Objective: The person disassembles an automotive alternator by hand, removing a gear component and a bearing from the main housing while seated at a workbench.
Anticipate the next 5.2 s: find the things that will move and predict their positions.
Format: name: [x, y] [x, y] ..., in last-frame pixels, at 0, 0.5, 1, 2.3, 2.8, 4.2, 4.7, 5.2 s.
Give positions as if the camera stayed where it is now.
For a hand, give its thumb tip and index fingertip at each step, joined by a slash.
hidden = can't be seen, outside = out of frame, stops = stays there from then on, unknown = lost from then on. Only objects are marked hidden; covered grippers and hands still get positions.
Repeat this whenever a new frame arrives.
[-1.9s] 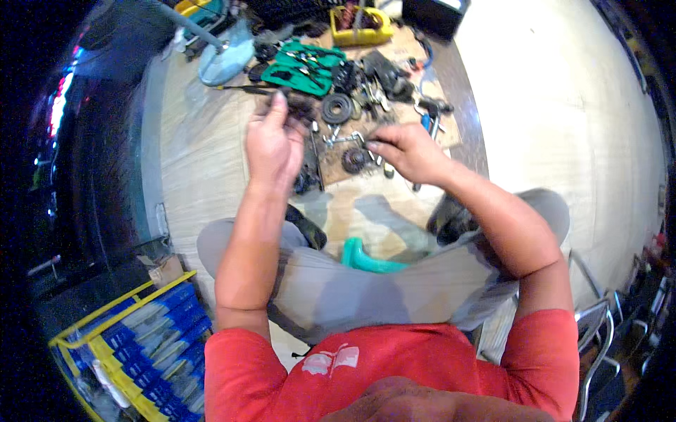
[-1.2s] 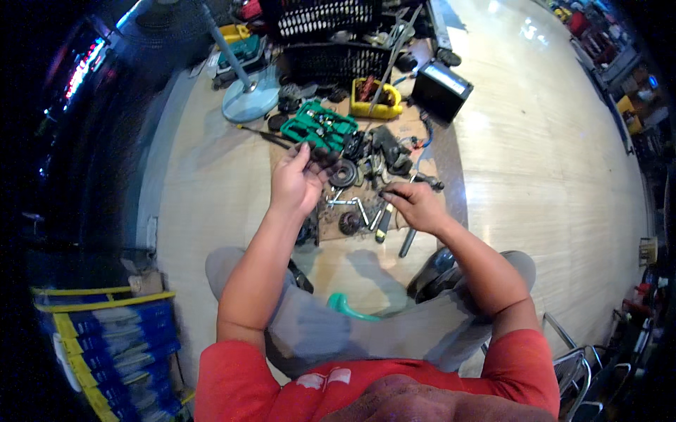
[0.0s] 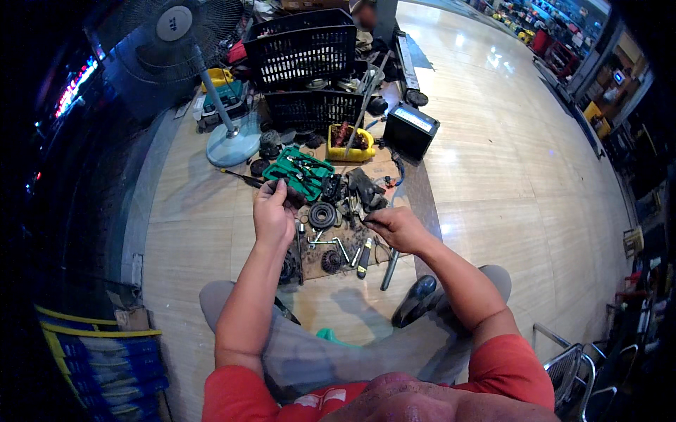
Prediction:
thin dark wire coil: [290, 196] [285, 186] [333, 214] [323, 198] [334, 200] [347, 221] [349, 215] [342, 210]
left hand: [280, 180]/[283, 181] [270, 170]/[277, 169] [327, 206]/[331, 201] [310, 187]/[317, 184] [319, 190]/[330, 185] [345, 214]/[348, 217] [350, 218]/[347, 219] [333, 197]/[340, 196]
right hand: [370, 227]/[371, 223] [430, 182]/[429, 178] [332, 229]/[331, 209] [347, 209]/[347, 210] [348, 212]/[349, 216] [361, 213]/[368, 209] [354, 212]/[363, 211] [349, 222]/[348, 223]

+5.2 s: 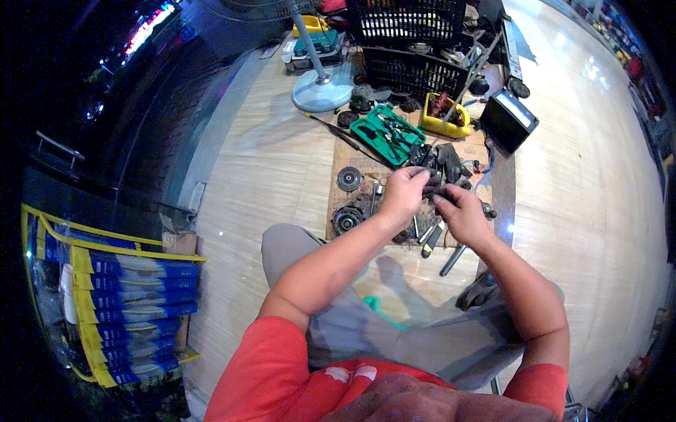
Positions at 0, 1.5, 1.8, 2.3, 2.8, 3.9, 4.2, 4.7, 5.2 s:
thin dark wire coil: [432, 185] [428, 186] [442, 200] [439, 196] [428, 181] [440, 199] [440, 199] [424, 184] [420, 177]
left hand: [426, 169]/[433, 170] [425, 165]/[431, 168] [440, 199]/[440, 201] [434, 194]/[432, 193] [418, 166]/[428, 162] [438, 195]/[445, 192] [433, 200]/[432, 195] [419, 170]/[427, 168] [414, 164]/[420, 157]
right hand: [436, 200]/[435, 200] [437, 207]/[438, 199] [453, 202]/[456, 198] [448, 190]/[452, 190] [431, 198]/[430, 198] [450, 202]/[455, 194] [446, 186]/[455, 185] [430, 197]/[431, 196] [424, 200]/[424, 194]

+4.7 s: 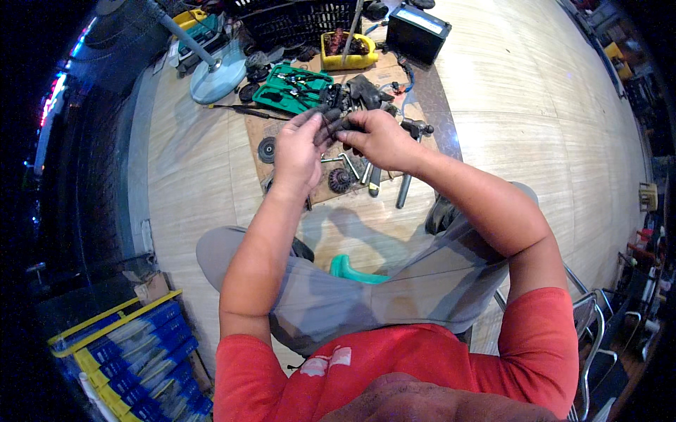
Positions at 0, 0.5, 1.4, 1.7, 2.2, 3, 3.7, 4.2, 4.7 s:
thin dark wire coil: [330, 127] [322, 121] [337, 117] [325, 113] [313, 122] [346, 142] [319, 123] [322, 123] [328, 124]
left hand: [318, 115]/[327, 108] [308, 111]/[313, 100] [325, 110]/[329, 101] [307, 106]/[308, 97] [293, 111]/[296, 99] [347, 150]/[344, 140] [306, 110]/[315, 100] [309, 111]/[318, 101] [317, 115]/[324, 105]
right hand: [340, 138]/[343, 136] [335, 144]/[335, 137] [339, 128]/[335, 127] [335, 130]/[336, 134] [332, 139]/[334, 142] [352, 134]/[362, 131] [336, 144]/[338, 140] [334, 143]/[332, 130] [334, 141]/[331, 136]

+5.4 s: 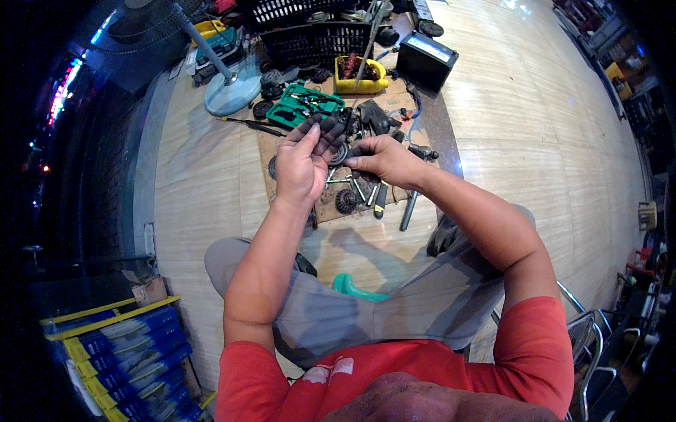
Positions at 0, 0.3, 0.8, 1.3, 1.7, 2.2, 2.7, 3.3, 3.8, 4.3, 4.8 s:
thin dark wire coil: [326, 138] [346, 150] [358, 160] [346, 146] [350, 145] [362, 142] [367, 148] [339, 136] [318, 136] [342, 151] [350, 155]
left hand: [313, 128]/[319, 118] [336, 141]/[345, 134] [353, 162]/[350, 156] [335, 136]/[341, 126] [339, 132]/[344, 124] [358, 145]/[362, 137] [369, 154]/[373, 147] [331, 127]/[333, 118] [303, 125]/[309, 117] [332, 140]/[346, 136] [344, 153]/[353, 148]
right hand: [348, 164]/[346, 166] [363, 164]/[362, 156] [364, 146]/[373, 141] [353, 160]/[356, 157] [352, 164]/[351, 162] [365, 142]/[360, 133] [366, 145]/[363, 140] [356, 149]/[355, 149] [350, 157]/[354, 156] [364, 157]/[363, 150] [361, 144]/[367, 139]

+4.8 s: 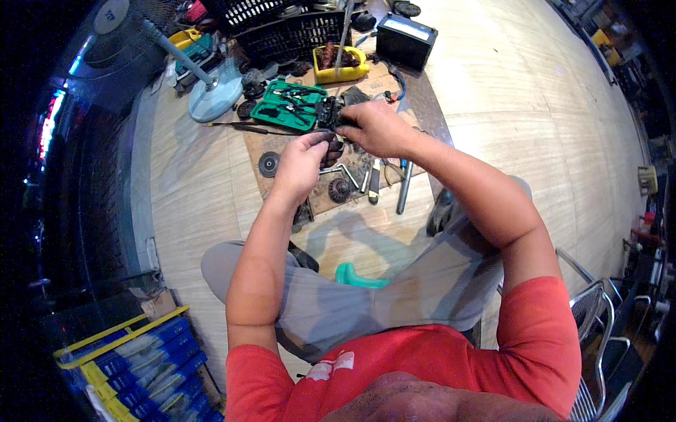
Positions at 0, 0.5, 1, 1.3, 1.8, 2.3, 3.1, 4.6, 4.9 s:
thin dark wire coil: [332, 143] [309, 134] [311, 135] [322, 134] [327, 120] [317, 121] [343, 147] [319, 131] [340, 145]
left hand: [325, 142]/[334, 136] [298, 124]/[302, 112] [303, 127]/[304, 113] [315, 129]/[316, 114] [320, 118]/[321, 105] [305, 113]/[306, 101] [340, 147]/[349, 142] [308, 123]/[313, 112] [338, 147]/[347, 136]
right hand: [340, 132]/[347, 126] [326, 156]/[331, 152] [334, 154]/[325, 137] [325, 148]/[325, 128] [330, 129]/[328, 123] [329, 137]/[326, 134] [351, 127]/[359, 119] [335, 155]/[331, 147] [352, 139]/[353, 130]

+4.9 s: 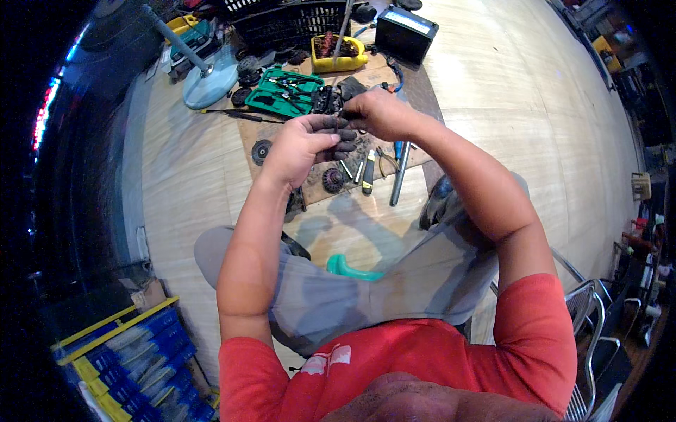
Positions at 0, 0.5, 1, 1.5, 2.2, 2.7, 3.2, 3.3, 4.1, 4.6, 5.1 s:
thin dark wire coil: [338, 133] [331, 123] [315, 119] [328, 112] [333, 123] [316, 116] [304, 114] [304, 114] [336, 134] [319, 118] [309, 119]
left hand: [337, 135]/[346, 124] [327, 124]/[334, 115] [305, 106]/[308, 95] [325, 113]/[327, 101] [339, 123]/[342, 110] [308, 105]/[308, 90] [293, 104]/[293, 90] [293, 104]/[293, 91] [336, 137]/[342, 128] [310, 107]/[316, 101] [298, 105]/[302, 98]
right hand: [350, 128]/[351, 119] [341, 119]/[347, 114] [329, 137]/[331, 132] [338, 122]/[332, 109] [332, 122]/[329, 116] [324, 124]/[321, 127] [322, 132]/[326, 137] [323, 132]/[327, 137] [348, 119]/[352, 110] [331, 128]/[329, 122] [323, 142]/[322, 136]

